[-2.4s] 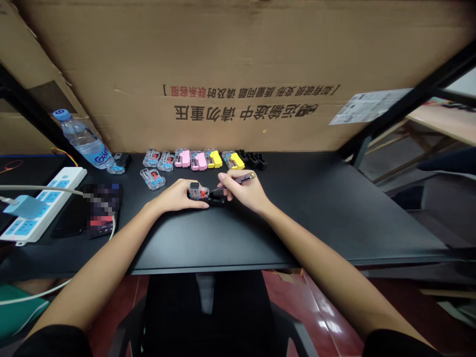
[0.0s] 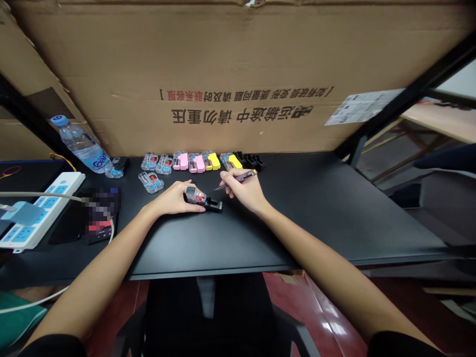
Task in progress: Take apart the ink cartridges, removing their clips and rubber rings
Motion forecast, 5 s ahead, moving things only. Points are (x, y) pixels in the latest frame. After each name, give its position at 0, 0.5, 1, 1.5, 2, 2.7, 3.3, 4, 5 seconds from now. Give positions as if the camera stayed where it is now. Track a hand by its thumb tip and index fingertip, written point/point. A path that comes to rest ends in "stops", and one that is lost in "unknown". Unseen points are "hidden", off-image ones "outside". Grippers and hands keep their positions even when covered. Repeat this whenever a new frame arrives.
clear ink cartridge with black cap: (195, 195) (200, 202) (194, 185) (197, 192) (198, 193) (199, 192) (198, 190) (195, 187) (192, 183)
black cartridge clip: (213, 205) (219, 213) (211, 190) (213, 196) (213, 198) (214, 198) (212, 193) (210, 188) (207, 186)
small purple screwdriver: (241, 178) (226, 184) (232, 184) (238, 185) (237, 181) (233, 181) (229, 195) (234, 185) (244, 175)
left hand: (206, 211)/(205, 201) (209, 218)/(209, 207) (205, 198)/(204, 182) (212, 203)/(211, 192) (213, 204)/(212, 193) (213, 203)/(213, 192) (211, 199)/(209, 190) (205, 195)/(205, 184) (201, 186)/(200, 176)
right hand: (219, 171)/(222, 186) (211, 179)/(210, 186) unknown

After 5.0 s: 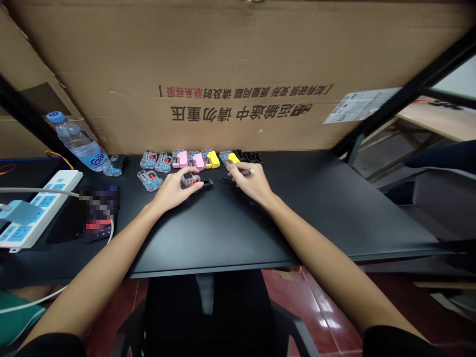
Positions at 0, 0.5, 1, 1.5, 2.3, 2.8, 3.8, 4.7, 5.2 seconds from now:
black cartridge clip: (207, 184) (204, 195) (201, 191) (203, 196) (208, 192) (204, 191) (204, 191) (206, 194) (205, 196)
small purple screwdriver: (243, 173) (221, 190) (212, 191) (221, 189) (217, 192) (216, 191) (219, 187) stops
left hand: (201, 184)/(199, 174) (204, 182)/(196, 177) (198, 173)/(193, 163) (202, 178)/(196, 182) (207, 185)/(194, 181) (203, 177)/(193, 178) (203, 180)/(194, 178) (205, 185)/(193, 179) (204, 185)/(192, 180)
right hand: (227, 165)/(228, 178) (207, 190)/(206, 192) (198, 196)/(197, 190) (207, 188)/(209, 190) (207, 192)/(218, 202) (202, 195)/(202, 191) (207, 187)/(205, 184) (205, 189)/(221, 198) (206, 187)/(216, 199)

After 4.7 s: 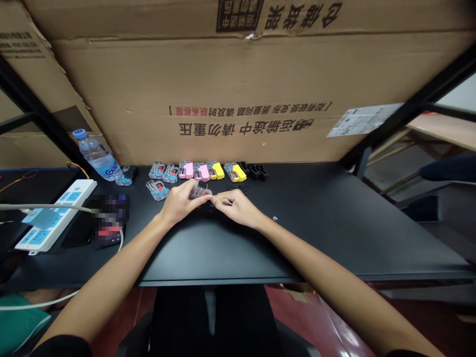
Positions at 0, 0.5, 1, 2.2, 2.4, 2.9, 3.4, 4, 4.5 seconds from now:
clear ink cartridge with black cap: (199, 192) (199, 193) (196, 192) (193, 184) (194, 184) (193, 184) (193, 184) (201, 186) (202, 193)
black cartridge clip: (210, 204) (210, 206) (209, 203) (207, 199) (207, 199) (208, 197) (211, 193) (216, 191) (216, 195)
small purple screwdriver: (225, 201) (224, 200) (223, 199) (222, 198) (223, 197) (224, 195) (225, 196) (232, 191) (233, 193)
left hand: (210, 196)/(199, 190) (209, 196)/(197, 190) (208, 192)/(196, 187) (205, 184)/(196, 185) (206, 186)/(196, 187) (205, 185)/(195, 185) (205, 190)/(195, 182) (204, 195)/(202, 181) (205, 200)/(205, 189)
right hand: (210, 199)/(225, 209) (210, 198)/(221, 209) (210, 197)/(227, 205) (208, 203)/(208, 196) (209, 202)/(209, 197) (210, 201)/(210, 196) (212, 197)/(211, 194) (220, 195)/(217, 191) (222, 198)/(220, 196)

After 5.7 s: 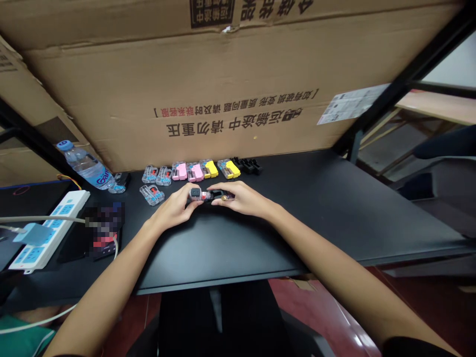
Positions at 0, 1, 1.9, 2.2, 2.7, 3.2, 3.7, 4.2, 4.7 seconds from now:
black cartridge clip: (215, 195) (216, 196) (217, 196) (217, 197) (217, 198) (218, 196) (218, 187) (228, 174) (271, 175)
small purple screwdriver: (226, 196) (227, 195) (227, 195) (228, 195) (229, 196) (229, 194) (233, 189) (242, 177) (281, 170)
left hand: (200, 201)/(200, 193) (190, 199)/(203, 197) (193, 199)/(204, 197) (194, 200)/(205, 198) (198, 204)/(205, 201) (194, 199)/(203, 196) (195, 194)/(196, 187) (195, 194)/(192, 183) (195, 196)/(189, 177)
right hand: (212, 204)/(205, 191) (215, 204)/(206, 192) (215, 204)/(207, 193) (215, 205)/(207, 194) (217, 207)/(209, 197) (216, 204)/(208, 192) (218, 195)/(210, 183) (229, 178)/(228, 170) (270, 177)/(279, 173)

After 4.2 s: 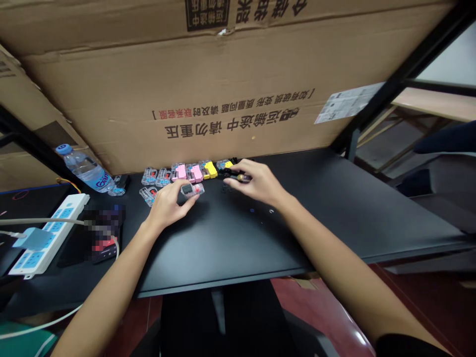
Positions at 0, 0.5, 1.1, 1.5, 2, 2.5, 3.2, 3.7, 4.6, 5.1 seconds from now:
clear ink cartridge with black cap: (190, 191) (191, 192) (190, 193) (191, 192) (190, 193) (193, 196) (192, 198) (178, 199) (168, 197) (162, 195)
black cartridge clip: (227, 175) (270, 175) (257, 168) (259, 162) (257, 162) (250, 162) stops
small purple screwdriver: (241, 178) (280, 169) (264, 168) (269, 163) (265, 160) (232, 184) (234, 178) (235, 174) (235, 174) (223, 189)
ink cartridge with yellow clip: (225, 166) (225, 166) (225, 166) (225, 166) (225, 166) (225, 166) (225, 166) (224, 169) (227, 171) (205, 185)
left hand: (195, 195)/(191, 185) (194, 198)/(189, 178) (195, 199)/(190, 179) (196, 199)/(190, 179) (196, 199)/(192, 181) (200, 203)/(197, 179) (198, 206)/(204, 199) (192, 202)/(188, 202) (189, 198)/(189, 199) (201, 200)/(206, 186)
right hand: (228, 178)/(227, 171) (269, 177)/(278, 172) (257, 173)/(265, 169) (258, 169)/(261, 159) (253, 162)/(254, 150) (222, 186)/(216, 183) (229, 180)/(223, 174) (227, 176)/(231, 171) (227, 175)/(232, 163) (209, 195)/(211, 184)

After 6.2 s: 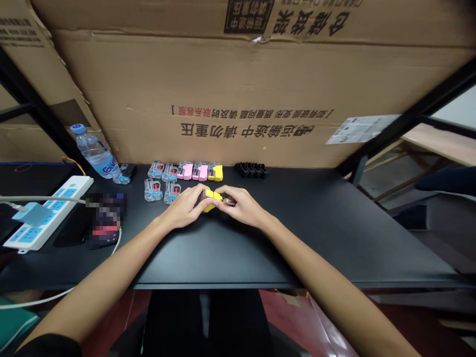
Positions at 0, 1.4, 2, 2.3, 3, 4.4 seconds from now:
small purple screwdriver: (228, 200) (232, 201) (239, 194) (237, 196) (244, 194) (243, 191)
ink cartridge with yellow clip: (210, 197) (213, 197) (205, 188) (205, 199) (205, 202) (204, 203)
left hand: (212, 200)/(210, 197) (209, 201)/(211, 190) (199, 184)/(195, 182) (207, 199)/(200, 193) (211, 213)/(209, 203) (214, 214)/(212, 206)
right hand: (214, 202)/(213, 198) (219, 201)/(218, 196) (224, 197)/(224, 194) (223, 197)/(221, 198) (217, 192)/(218, 198) (217, 185)/(216, 198)

